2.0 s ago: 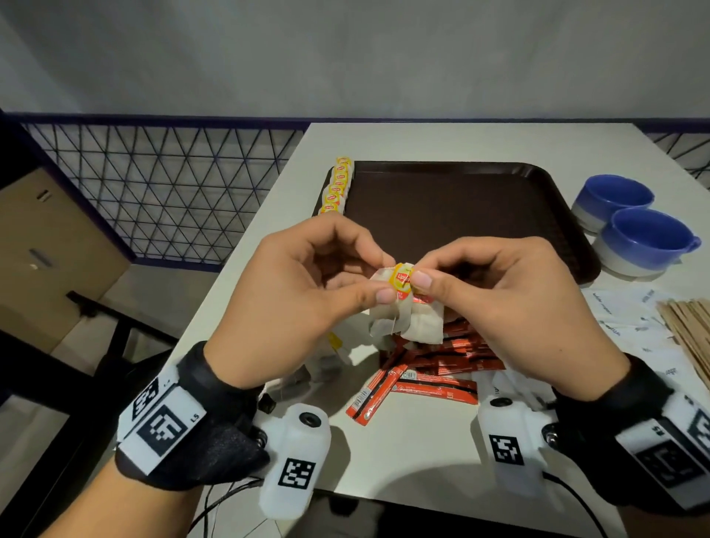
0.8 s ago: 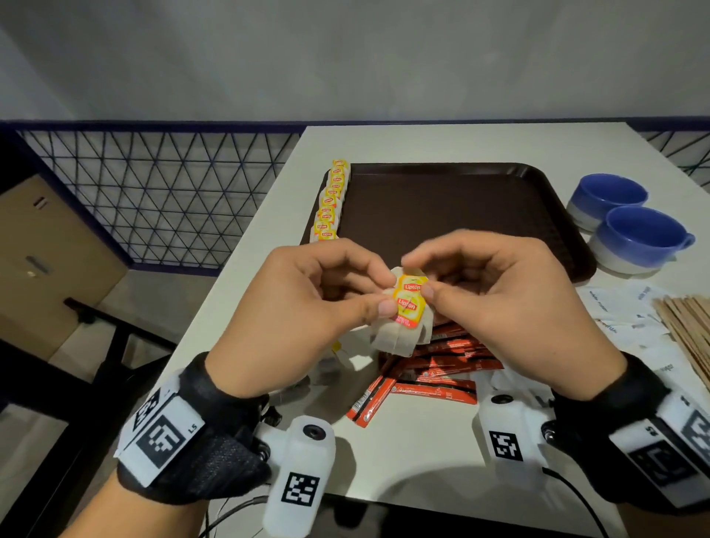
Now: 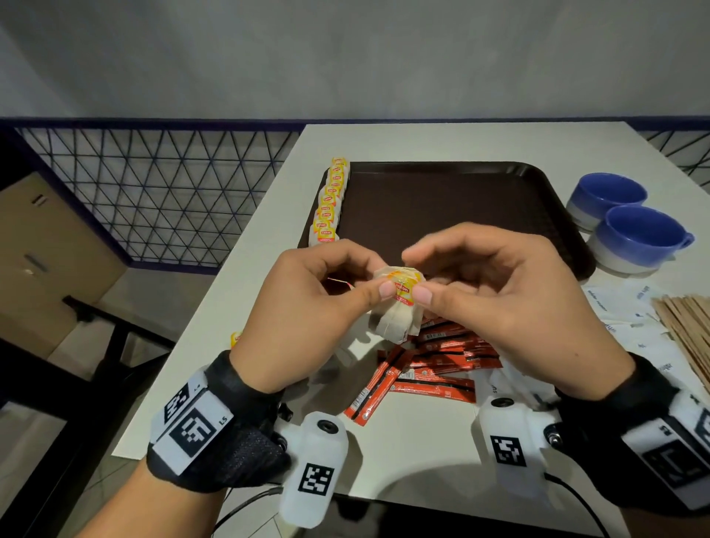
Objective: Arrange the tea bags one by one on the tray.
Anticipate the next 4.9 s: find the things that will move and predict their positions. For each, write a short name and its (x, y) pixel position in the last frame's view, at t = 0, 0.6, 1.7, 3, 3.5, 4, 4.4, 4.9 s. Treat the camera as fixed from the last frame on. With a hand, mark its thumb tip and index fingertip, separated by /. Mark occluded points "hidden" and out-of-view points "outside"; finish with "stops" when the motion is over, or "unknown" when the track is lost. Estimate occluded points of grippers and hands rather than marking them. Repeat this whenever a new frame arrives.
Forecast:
bunch of Lipton tea bags: (398, 304) (388, 310) (366, 322) (385, 349) (389, 342) (389, 324) (395, 319) (397, 316)
tea bag with yellow tag: hidden (244, 368) (238, 360) (322, 289) (370, 284) (379, 273) (387, 262) (392, 253)
left hand: (389, 284)/(389, 279) (324, 278)/(321, 274) (241, 340)/(237, 341) (327, 305)/(323, 268) (381, 300)/(390, 271) (373, 265)/(364, 245) (377, 264)/(378, 241) (378, 243)/(378, 247)
right hand: (417, 297)/(412, 265) (395, 290)/(397, 284) (372, 305)/(374, 298) (382, 332)/(391, 324) (395, 326)/(397, 318) (406, 312)/(404, 299) (413, 307)/(409, 290) (415, 304)/(410, 286)

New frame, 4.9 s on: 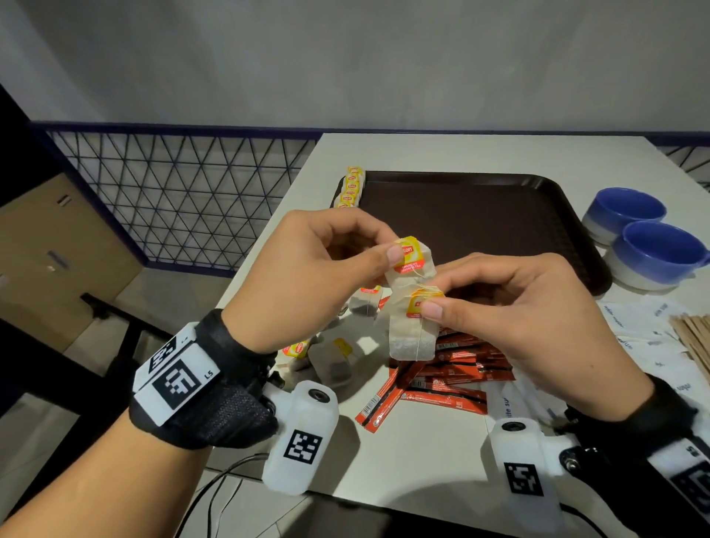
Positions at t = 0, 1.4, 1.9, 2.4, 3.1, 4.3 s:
tea bag with yellow tag: (296, 349) (296, 349) (296, 349) (296, 349) (303, 337) (293, 312)
left hand: (395, 252)/(395, 255) (396, 283)/(403, 268) (408, 307)/(401, 266) (289, 324)/(295, 314) (305, 349)/(294, 314) (302, 301)/(312, 274)
right hand: (431, 313)/(426, 296) (430, 306)/(436, 270) (423, 307)/(419, 277) (425, 299)/(426, 286) (427, 303)/(427, 286) (427, 309)/(425, 293)

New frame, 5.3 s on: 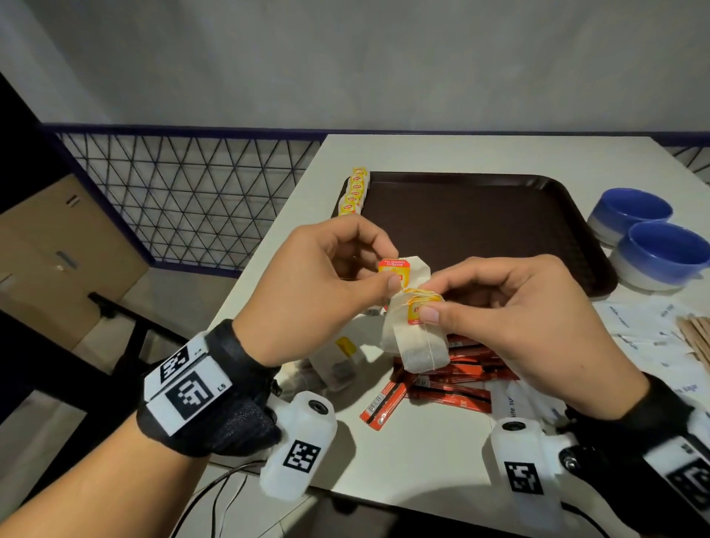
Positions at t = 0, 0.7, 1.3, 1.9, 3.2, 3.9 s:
bunch of Lipton tea bags: (418, 331) (417, 327) (420, 327) (421, 327) (421, 328) (445, 321)
tea bag with yellow tag: (405, 275) (403, 271) (409, 271) (404, 267) (411, 270) (294, 229)
left hand: (396, 283)/(392, 264) (392, 267)/(399, 239) (392, 259)/(415, 244) (366, 240)/(376, 234) (394, 260)/(398, 249) (298, 207)/(304, 204)
right hand: (427, 315)/(425, 295) (426, 309)/(425, 291) (428, 309)/(427, 291) (433, 311)/(431, 291) (432, 312)/(430, 288) (457, 307)/(454, 288)

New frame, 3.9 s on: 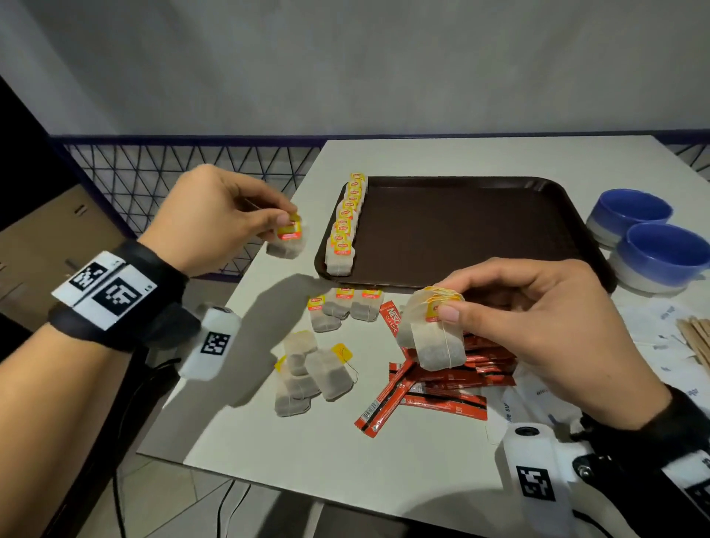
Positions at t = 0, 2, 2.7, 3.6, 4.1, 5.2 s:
bunch of Lipton tea bags: (434, 328) hidden (484, 273) (394, 259) (373, 229) (355, 234)
tea bag with yellow tag: (286, 237) (376, 186) (379, 180) (373, 181) stops
left hand: (291, 216)/(297, 213) (371, 168)/(376, 165) (376, 157)/(386, 161) (399, 267)/(419, 256) (374, 235)/(392, 227) (361, 234)/(371, 231)

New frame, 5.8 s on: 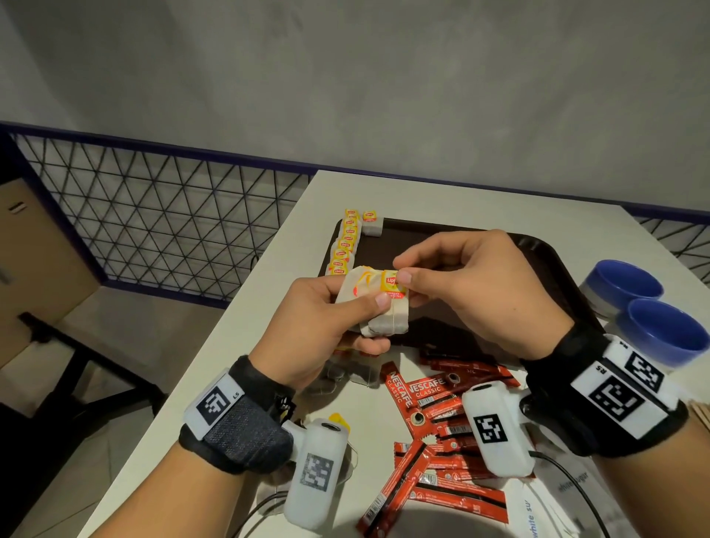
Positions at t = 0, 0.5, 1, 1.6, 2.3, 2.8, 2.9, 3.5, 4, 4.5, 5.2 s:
bunch of Lipton tea bags: (375, 300) (372, 296) (370, 296) (365, 292) (333, 270) (324, 271) (325, 272) (328, 273) (332, 276) (345, 277) (332, 281)
tea bag with yellow tag: hidden hidden hidden hidden (382, 206) (370, 222) stops
left hand: (382, 297)/(391, 297) (378, 291)/(386, 292) (379, 291)/(384, 288) (372, 282)/(379, 279) (340, 275)/(350, 262) (331, 276)/(342, 264) (334, 276)/(344, 267) (337, 280)/(347, 267) (340, 281)/(349, 268) (353, 283)/(364, 276) (346, 279)/(362, 283)
right hand: (402, 273)/(398, 264) (404, 266)/(394, 261) (399, 273)/(396, 269) (391, 272)/(388, 268) (395, 195)/(395, 193) (378, 217)/(379, 214) (377, 223)/(377, 219) (383, 219)/(385, 216) (389, 228)/(388, 226) (357, 223)/(358, 225) (383, 259)/(382, 247)

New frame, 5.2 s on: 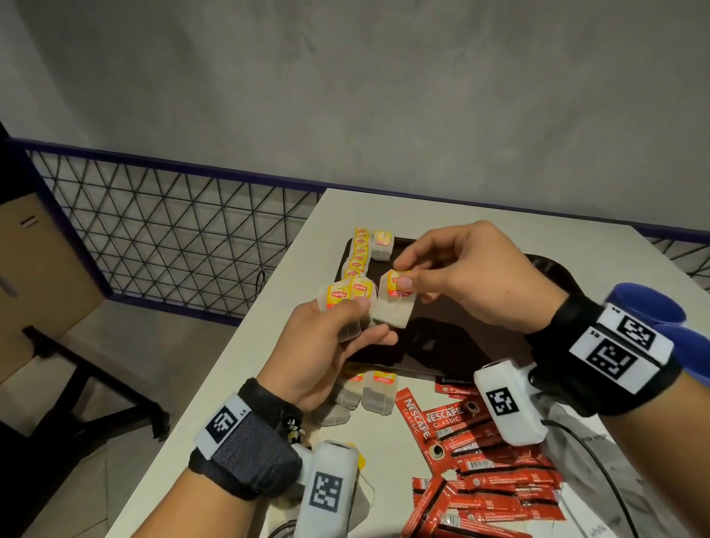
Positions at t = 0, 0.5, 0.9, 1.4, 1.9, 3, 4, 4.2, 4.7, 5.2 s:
bunch of Lipton tea bags: (347, 304) (341, 297) (338, 297) (345, 299) (345, 300) (362, 308) (357, 312) (351, 311) stops
tea bag with yellow tag: (395, 300) (403, 243) (379, 261) (380, 254) (381, 251) stops
left hand: (362, 303)/(377, 306) (342, 298)/(361, 294) (342, 298)/(361, 296) (348, 303)/(367, 300) (348, 302)/(367, 298) (367, 312)/(380, 307) (375, 312)/(384, 300) (372, 304)/(382, 303) stops
right hand: (401, 284)/(400, 271) (408, 234)/(409, 224) (380, 251)/(379, 243) (383, 245)/(384, 241) (385, 243)/(388, 237) (393, 288)/(382, 281) (401, 287)/(400, 285) stops

